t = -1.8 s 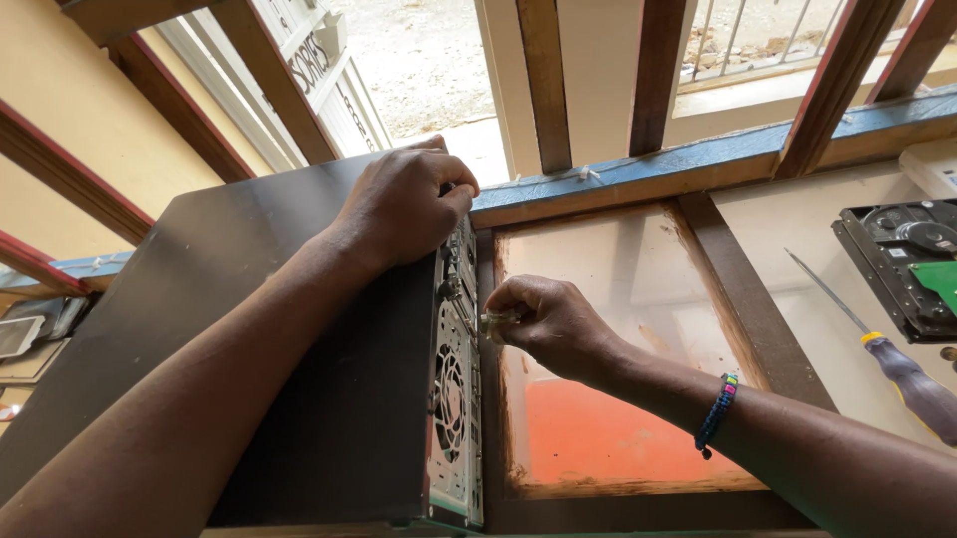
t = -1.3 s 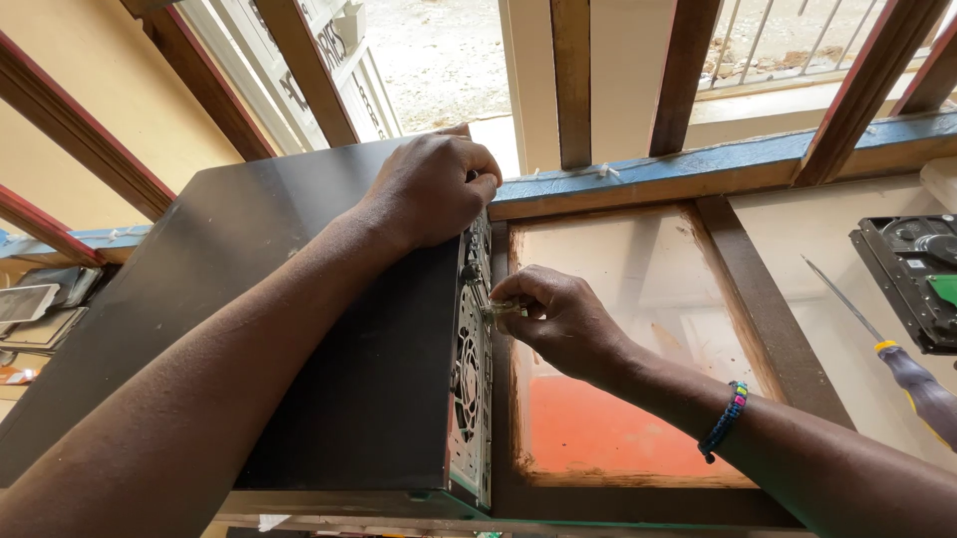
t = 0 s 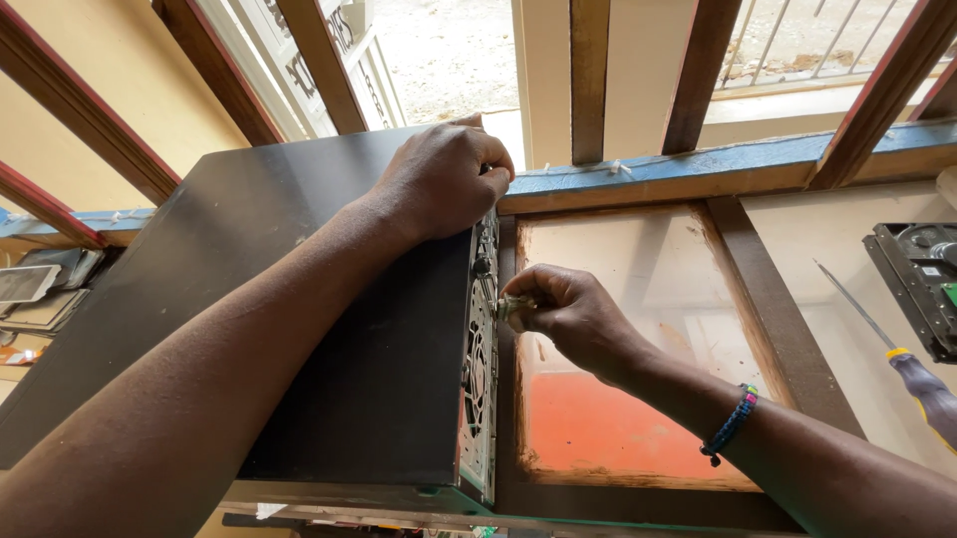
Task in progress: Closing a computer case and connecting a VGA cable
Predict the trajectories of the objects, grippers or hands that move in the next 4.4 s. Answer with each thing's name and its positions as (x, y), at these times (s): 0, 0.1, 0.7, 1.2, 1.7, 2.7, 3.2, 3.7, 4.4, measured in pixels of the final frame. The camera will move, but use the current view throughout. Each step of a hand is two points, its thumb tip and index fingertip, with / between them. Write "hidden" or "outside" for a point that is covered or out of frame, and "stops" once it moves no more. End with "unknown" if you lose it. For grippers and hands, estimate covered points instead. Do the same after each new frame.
right hand: (514, 321)/(504, 296) (514, 321)/(504, 297) (526, 326)/(519, 305) (518, 339)/(509, 315) (516, 337)/(508, 315) (525, 338)/(517, 312) (529, 330)/(515, 302) stops

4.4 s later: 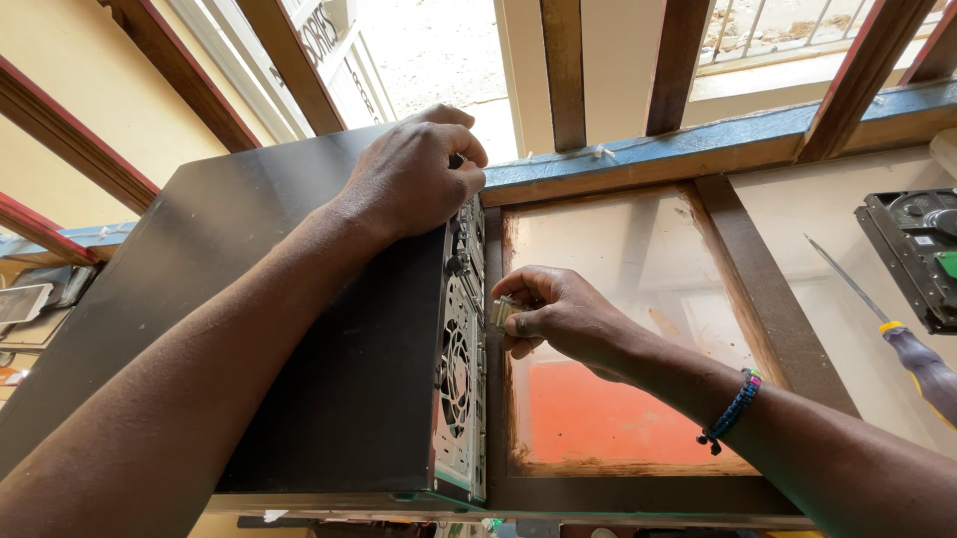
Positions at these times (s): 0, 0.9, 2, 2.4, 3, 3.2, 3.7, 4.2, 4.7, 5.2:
small translucent VGA adapter: (504, 312) (510, 349) (524, 314) (519, 309) (516, 300) (511, 302) (507, 304) (498, 303) stops
right hand: (508, 328)/(494, 303) (514, 380)/(503, 340) (528, 336)/(515, 307) (520, 324)/(515, 301) (515, 315)/(511, 292) (508, 317)/(504, 293) (503, 322)/(504, 293) (504, 315)/(495, 294) stops

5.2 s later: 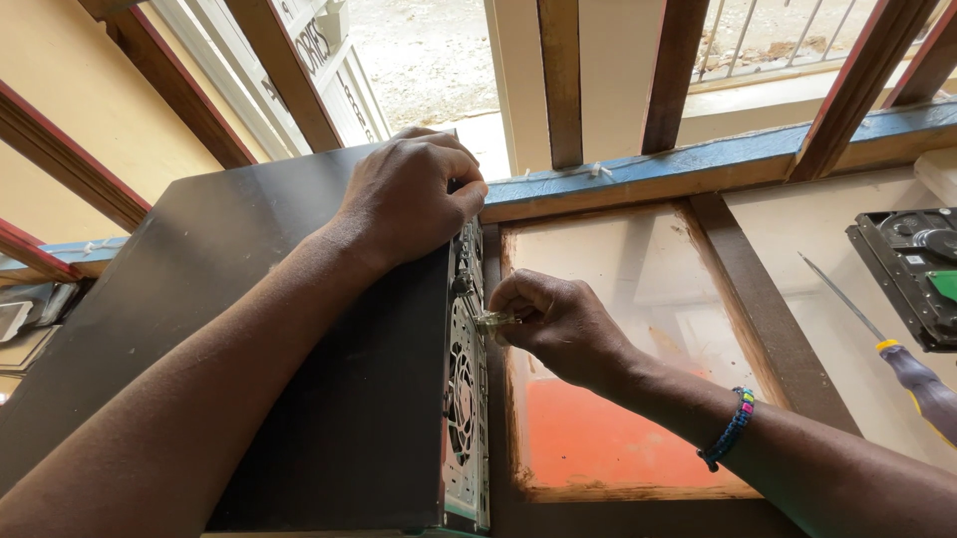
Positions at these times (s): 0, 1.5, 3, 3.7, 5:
small translucent VGA adapter: (496, 318) (493, 325) (473, 331) stops
left hand: (480, 184)/(483, 197) (480, 189)/(480, 204) (466, 186)/(471, 208) stops
right hand: (500, 334)/(494, 314) (499, 333)/(489, 307) (477, 319)/(482, 321) stops

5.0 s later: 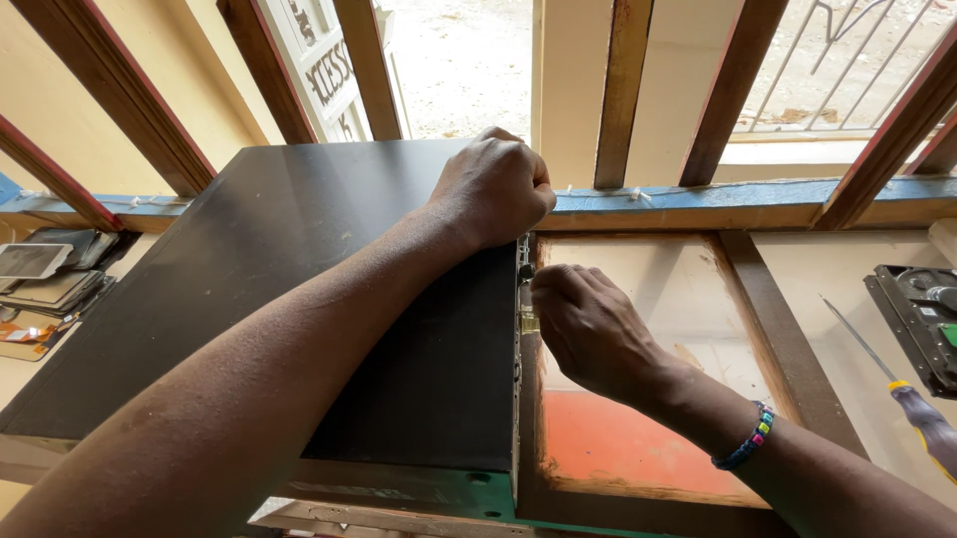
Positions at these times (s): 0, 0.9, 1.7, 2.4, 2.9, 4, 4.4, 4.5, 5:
black computer case: (335, 281) (335, 281) (335, 281) (335, 281) (335, 281) (335, 281) (335, 281) (335, 281) (348, 305)
left hand: (539, 185)/(537, 209) (539, 186)/(535, 210) (538, 185)/(535, 207) (539, 186)/(536, 211) (543, 184)/(541, 209) (546, 185)/(544, 205) (541, 179)/(539, 179) (481, 178)/(477, 176) (207, 278)/(213, 272)
right hand: (538, 306)/(541, 315) (540, 302)/(539, 303) (539, 328)/(538, 309) (543, 337)/(528, 289) (550, 340)/(536, 297) (545, 334)/(535, 303) (555, 347)/(529, 299) (561, 284)/(544, 247) (527, 187)/(513, 151)

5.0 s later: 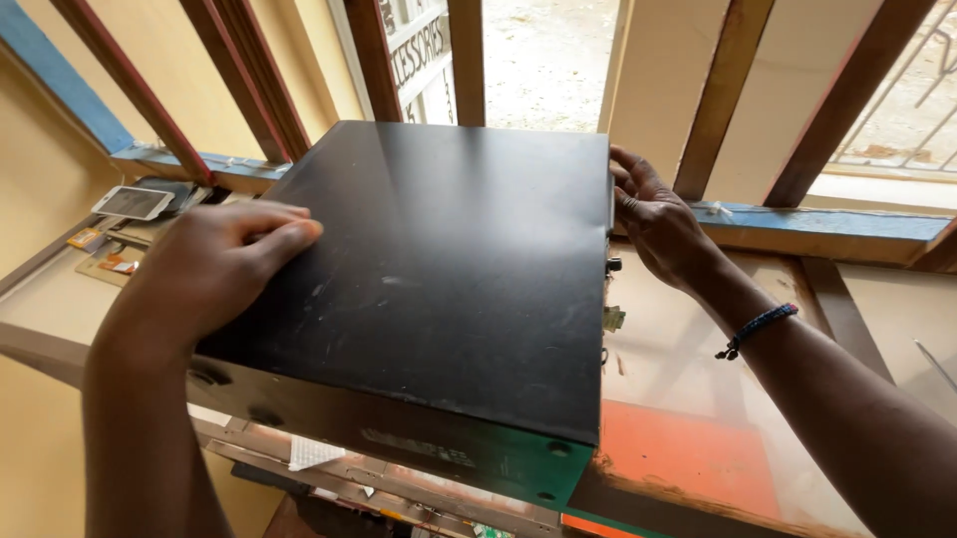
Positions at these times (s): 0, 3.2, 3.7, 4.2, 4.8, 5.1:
black computer case: (419, 276) (428, 140) (412, 145) (397, 150) stops
small translucent VGA adapter: (613, 318) (613, 318) (617, 250) (621, 240) stops
right hand: (609, 184)/(596, 148) (673, 218)/(680, 218) (637, 244)/(639, 250) (647, 240)/(638, 237) (643, 253)/(651, 252) (641, 248)/(644, 252)

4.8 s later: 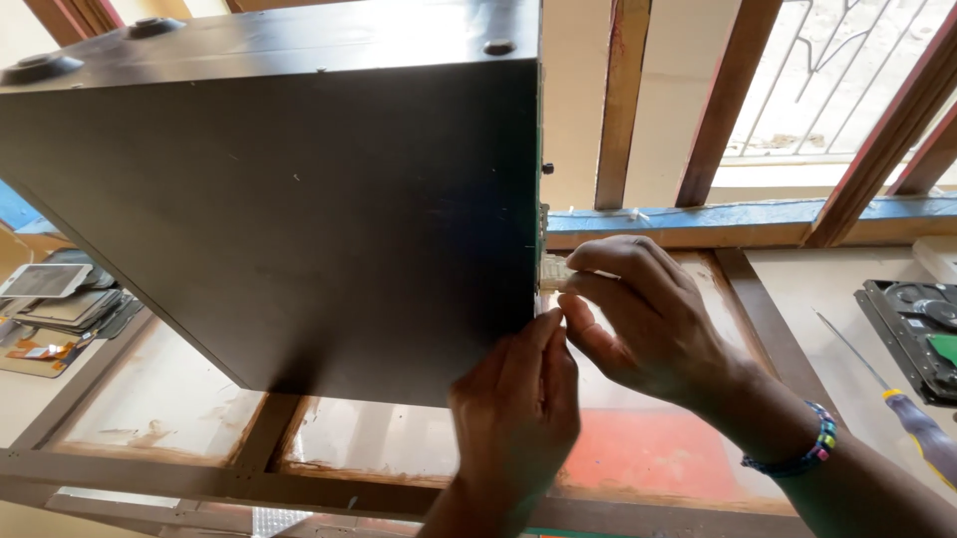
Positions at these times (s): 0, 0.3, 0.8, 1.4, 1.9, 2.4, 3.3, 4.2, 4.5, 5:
left hand: (552, 339)/(558, 311) (588, 355)/(601, 306) (610, 368)/(604, 329) (586, 299)/(594, 291) (581, 297)/(592, 270) (594, 298)/(603, 280) (609, 314)/(614, 322) (604, 300)/(606, 298) (605, 316)/(611, 284) (583, 288)/(596, 259)
right hand: (566, 293)/(572, 291) (561, 290)/(566, 291) (567, 306)/(567, 290) (573, 312)/(574, 308) (564, 315)/(563, 299) (562, 314)/(553, 310) (584, 314)/(572, 303) (568, 312)/(567, 308) (563, 300)/(563, 295) (555, 318)/(558, 307)

